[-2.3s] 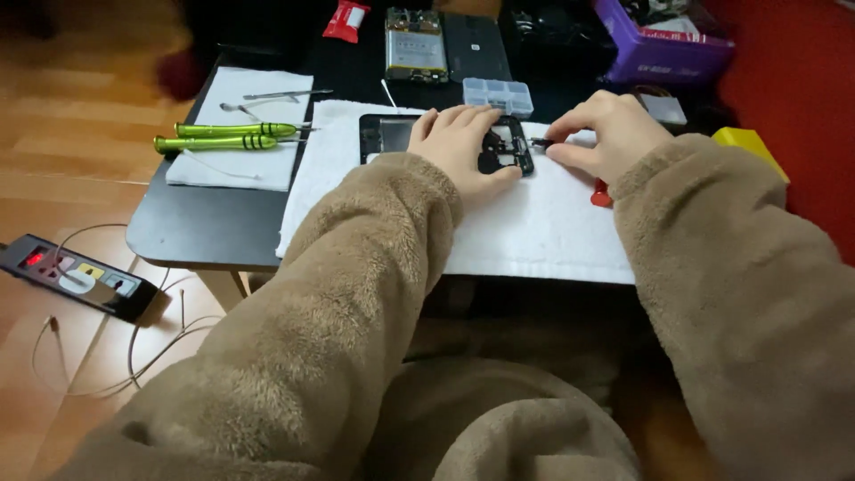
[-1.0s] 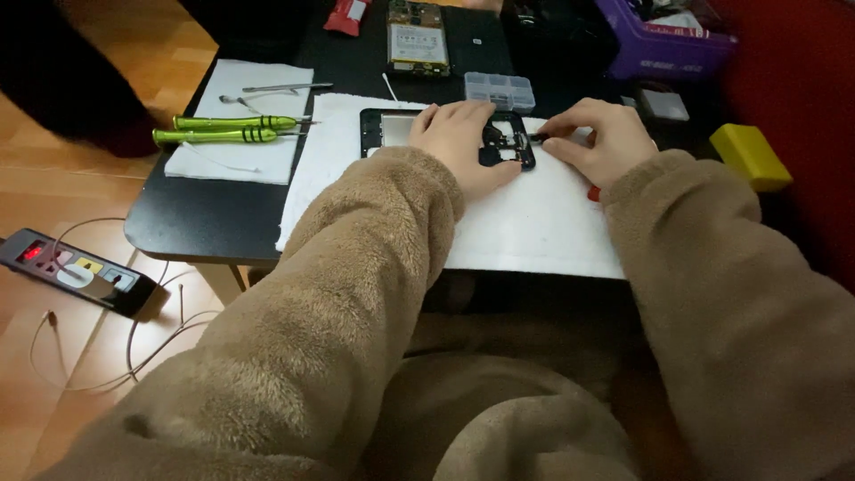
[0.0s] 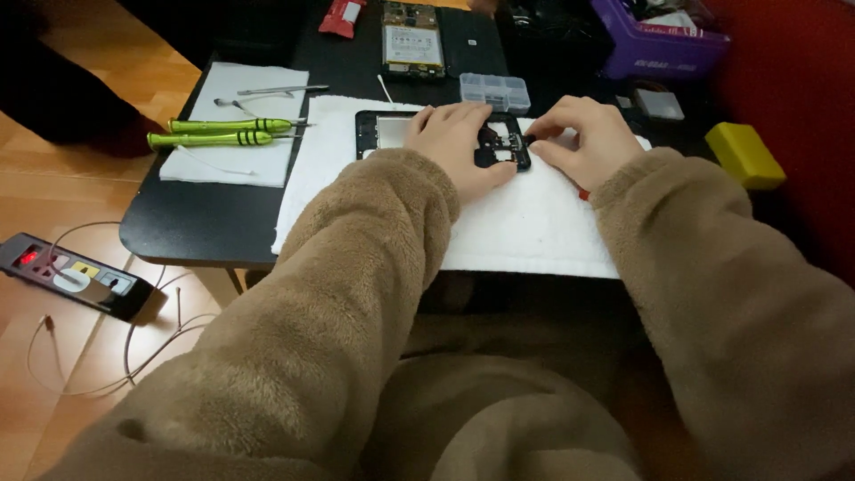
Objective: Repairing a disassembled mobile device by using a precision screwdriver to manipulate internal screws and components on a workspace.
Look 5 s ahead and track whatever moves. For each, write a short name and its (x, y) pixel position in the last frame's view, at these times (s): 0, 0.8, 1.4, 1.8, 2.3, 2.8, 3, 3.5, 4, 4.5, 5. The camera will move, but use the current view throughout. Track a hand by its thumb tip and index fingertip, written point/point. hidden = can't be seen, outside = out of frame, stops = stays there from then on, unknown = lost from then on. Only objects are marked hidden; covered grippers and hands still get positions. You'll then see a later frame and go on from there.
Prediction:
left hand: (513, 164)/(490, 108) (524, 170)/(495, 102) (519, 168)/(504, 102) (521, 162)/(500, 99) (521, 164)/(496, 108) (522, 166)/(495, 110) (523, 163)/(499, 109) (522, 164)/(500, 109) (522, 169)/(501, 129) (526, 170)/(511, 128) (526, 171)/(517, 137)
right hand: (536, 144)/(532, 130) (534, 145)/(532, 133) (529, 143)/(531, 128) (529, 135)/(529, 117) (530, 135)/(526, 120) (555, 134)/(538, 129) (555, 136)/(533, 133) (548, 136)/(528, 135) stops

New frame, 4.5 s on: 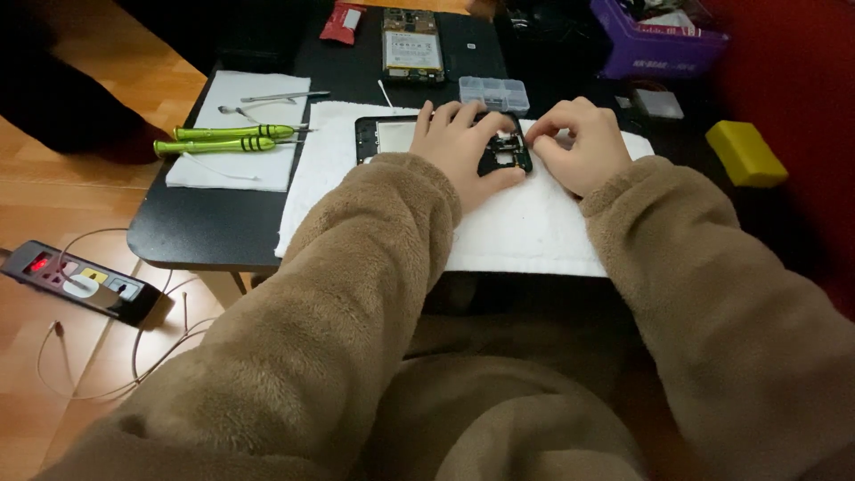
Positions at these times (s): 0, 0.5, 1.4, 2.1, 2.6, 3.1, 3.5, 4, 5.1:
left hand: (525, 173)/(509, 131) (524, 173)/(515, 140) (523, 174)/(506, 146) stops

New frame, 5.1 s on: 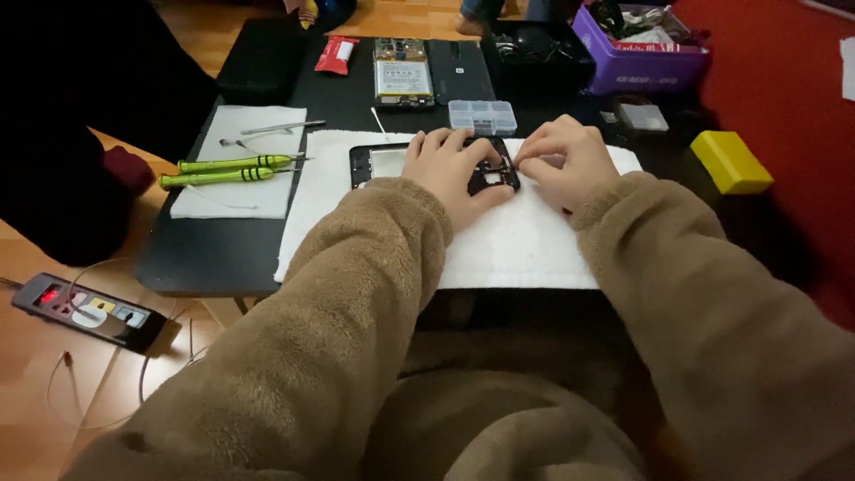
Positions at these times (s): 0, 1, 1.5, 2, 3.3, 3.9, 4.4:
right hand: (523, 161)/(514, 161) (535, 160)/(518, 163) (537, 165)/(520, 166) (540, 164)/(518, 167) (539, 163)/(519, 169) (546, 149)/(528, 156) (589, 106)/(575, 89)

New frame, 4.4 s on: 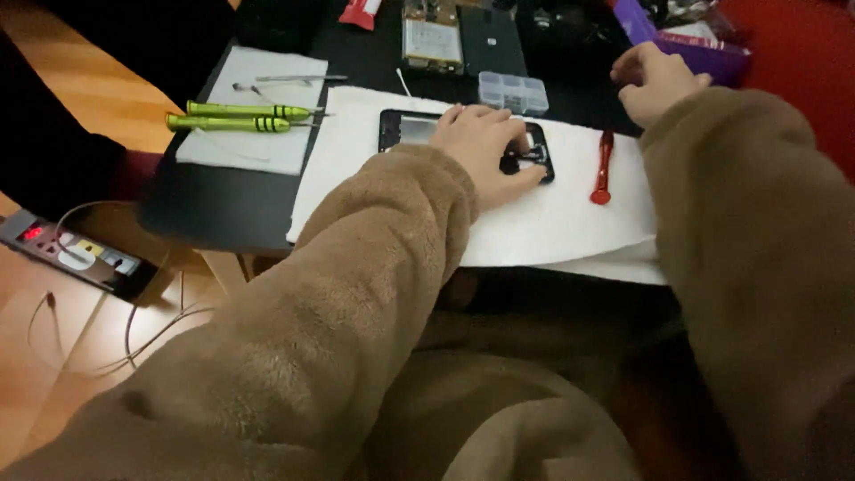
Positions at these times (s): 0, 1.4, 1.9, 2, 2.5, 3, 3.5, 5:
small silver metal bracket: hidden (605, 93) (609, 87) (599, 104) (536, 154) (529, 153) (530, 148) (527, 155)
left hand: (544, 169)/(523, 159) (503, 136)/(509, 144) (504, 136)/(511, 144) (502, 135)/(507, 149) (506, 135)/(515, 152) (507, 135)/(510, 153) (506, 135)/(508, 155) (503, 129)/(510, 152)
right hand: (628, 91)/(615, 71) (603, 102)/(610, 92) (617, 92)/(606, 80) (604, 113)/(597, 96) (542, 163)/(539, 156) (543, 165)/(542, 166) (545, 148)/(539, 147) (539, 161)/(532, 158)

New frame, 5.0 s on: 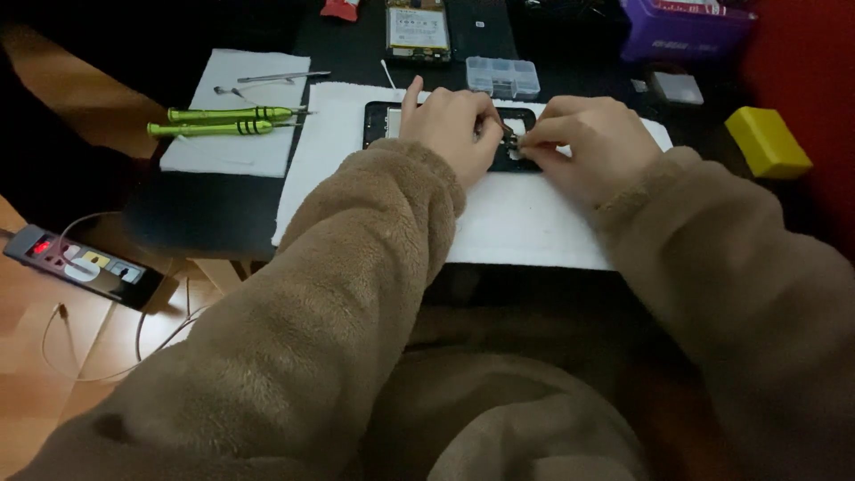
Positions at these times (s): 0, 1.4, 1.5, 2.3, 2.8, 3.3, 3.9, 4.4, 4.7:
left hand: (487, 116)/(497, 139) (492, 120)/(498, 139) (490, 119)/(496, 139) (489, 122)/(493, 143) (486, 121)/(493, 144) (506, 134)/(511, 154) (508, 144)/(510, 147) (510, 149)/(507, 150) (517, 155)/(507, 151)
right hand: (527, 147)/(519, 144) (529, 134)/(524, 131) (529, 133)/(522, 132) (524, 143)/(527, 144) (521, 152)/(530, 156) (519, 148)/(527, 162) (525, 154)/(519, 156) stops

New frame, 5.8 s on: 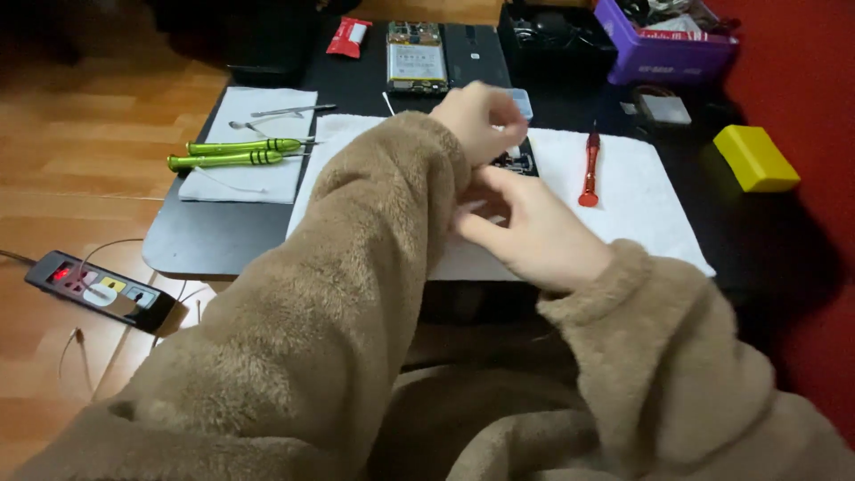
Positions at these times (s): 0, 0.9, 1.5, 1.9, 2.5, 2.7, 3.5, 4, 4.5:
left hand: (522, 125)/(523, 131) (467, 54)/(476, 64) (478, 105)/(486, 106) (472, 123)/(483, 119) (486, 131)/(485, 121) (491, 130)/(481, 128) (512, 102)/(494, 110) (502, 99)/(489, 108) (495, 95)/(489, 104)
right hand: (455, 220)/(440, 207) (403, 242)/(423, 313) (417, 210)/(414, 215) (577, 123)/(580, 115) (581, 143)/(574, 141) (583, 142)/(573, 143) (583, 143)/(572, 146) stops

